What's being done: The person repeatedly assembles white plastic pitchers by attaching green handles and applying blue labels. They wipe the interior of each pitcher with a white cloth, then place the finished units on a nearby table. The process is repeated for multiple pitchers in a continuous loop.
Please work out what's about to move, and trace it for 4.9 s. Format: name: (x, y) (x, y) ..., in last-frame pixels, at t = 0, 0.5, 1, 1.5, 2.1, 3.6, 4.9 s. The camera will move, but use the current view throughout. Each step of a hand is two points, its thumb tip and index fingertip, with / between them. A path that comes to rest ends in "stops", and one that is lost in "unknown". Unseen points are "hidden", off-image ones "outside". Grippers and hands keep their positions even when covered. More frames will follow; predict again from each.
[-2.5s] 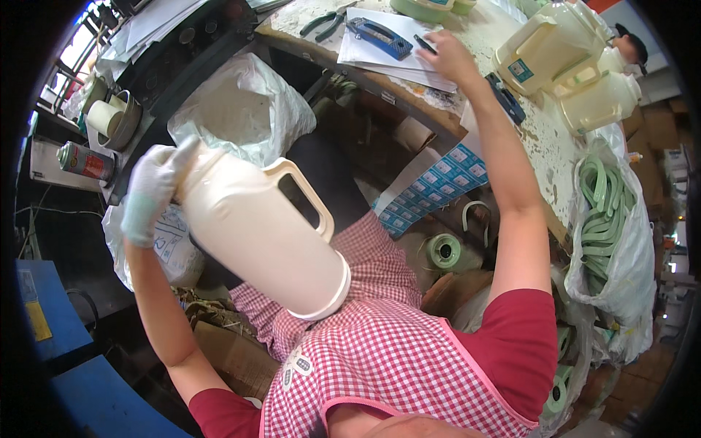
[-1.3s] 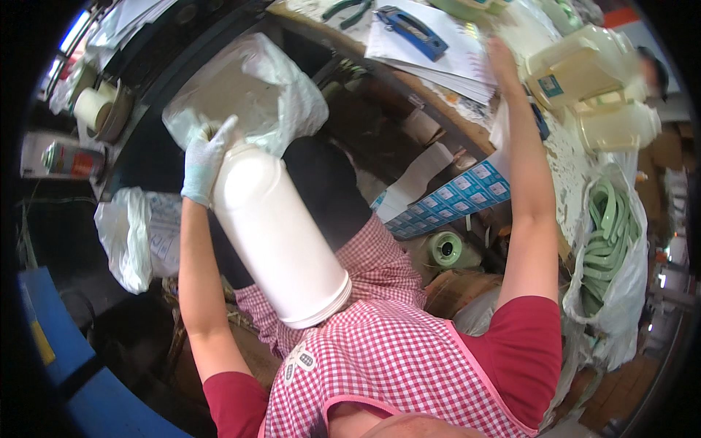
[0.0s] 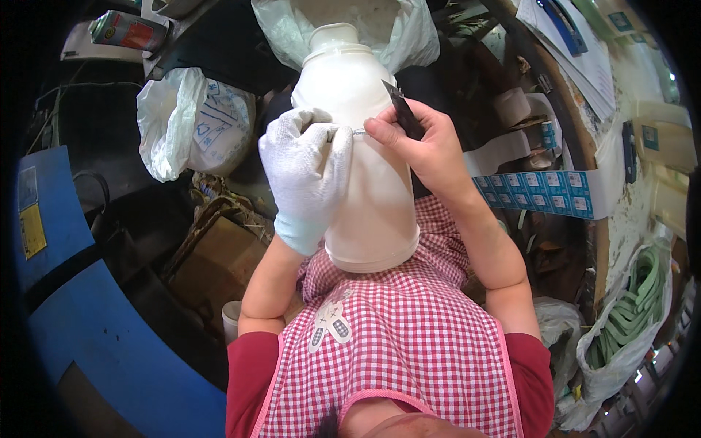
white plastic pitcher: (359, 164) (358, 167) (357, 163) (227, 28) (649, 120) hidden hidden
white plastic pitcher: hidden hidden hidden hidden hidden (369, 161) (344, 179)
small black trimming knife: (404, 112) (387, 117) (602, 74) stops
left hand: (340, 136)/(335, 137) (324, 139)/(311, 146) (330, 25)/(304, 23) (190, 207)/(227, 156) unknown
right hand: (369, 128)/(377, 129) (369, 133)/(390, 120) (594, 84)/(592, 87) unknown

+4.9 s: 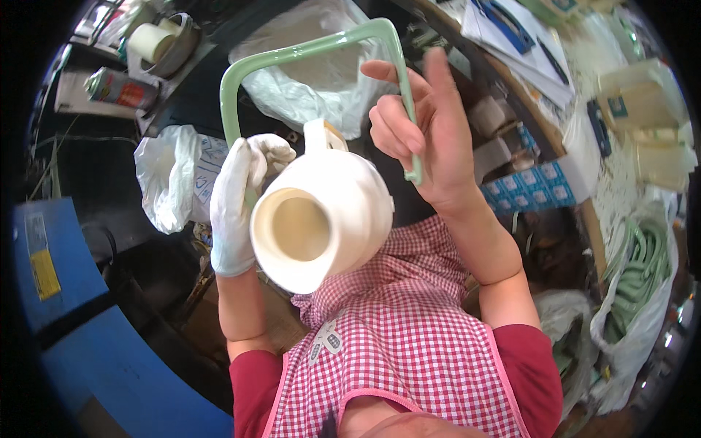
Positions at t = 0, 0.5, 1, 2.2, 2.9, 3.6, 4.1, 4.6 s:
white plastic pitcher: (329, 214) (331, 216) (342, 223) (352, 239) (300, 219) hidden hidden hidden
white plastic pitcher: (245, 376) (245, 376) (245, 376) (245, 376) (249, 373) (252, 371) (242, 358) (247, 295)
green plastic handle: (312, 46) (330, 98) (342, 101) (341, 123) (68, 158) hidden hidden hidden
left hand: (237, 149)/(271, 166) (250, 162)/(283, 153) (255, 164)/(282, 161) (332, 169)/(353, 159) (144, 102)/(191, 71) (275, 345)/(271, 352) (256, 337)/(253, 338) (302, 326)/(296, 315)
right hand: (445, 60)/(361, 81) (394, 102)/(389, 146) (415, 114)/(393, 156) (402, 365)/(378, 291) (357, 135)/(339, 122) (651, 162)/(658, 164) (608, 134)/(614, 127) (483, 43)/(392, 26)

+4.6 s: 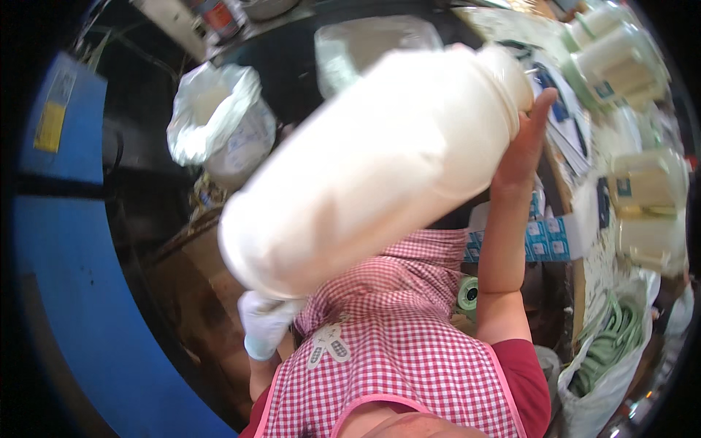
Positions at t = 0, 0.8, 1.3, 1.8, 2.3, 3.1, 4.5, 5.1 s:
white plastic pitcher: (372, 170) (388, 178) (209, 194) (290, 148) (301, 149) (301, 151) (365, 157) (337, 164)
translucent sealing ring: hidden hidden hidden (335, 157) hidden hidden hidden (399, 145)
left hand: (296, 297)/(293, 285) (405, 150)/(392, 74) (185, 168)/(141, 132) (354, 192)/(336, 116) (358, 197)/(349, 127) (368, 202)/(365, 129) (377, 187)/(402, 111) (373, 195)/(407, 131)
right hand: (546, 95)/(479, 62) outside (391, 83)/(392, 82) (373, 193)/(351, 166) (371, 206)/(361, 181) (378, 191)/(374, 174) (472, 212)/(465, 179) (445, 204)/(426, 176)

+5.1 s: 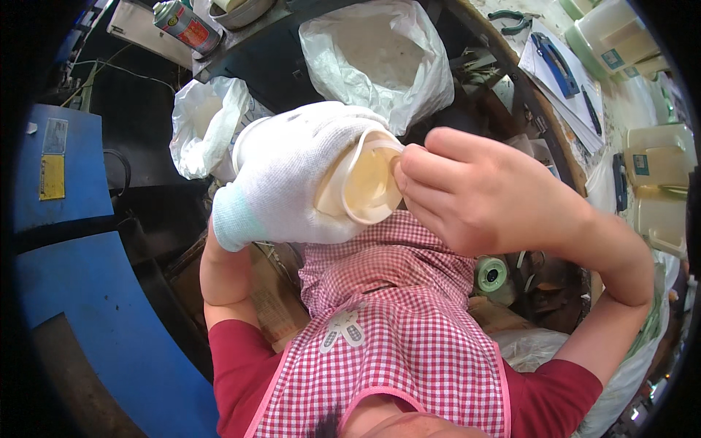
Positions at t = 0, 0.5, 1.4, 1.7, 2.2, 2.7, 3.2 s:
white plastic pitcher: (329, 170) (320, 176) (313, 183) (319, 188) (325, 182) (336, 185) (348, 174)
left hand: (361, 204)/(385, 137) (349, 213)/(323, 133) (356, 228)/(338, 163) (360, 235)/(340, 166) (348, 216)/(334, 150) (336, 221)/(335, 145) (313, 55)/(334, 63)
right hand: (438, 207)/(416, 179) (399, 186)/(391, 148) (360, 221)/(340, 202) (362, 230)/(340, 211) (356, 219)/(342, 213) (366, 253)/(348, 234) (579, 246)/(572, 242)

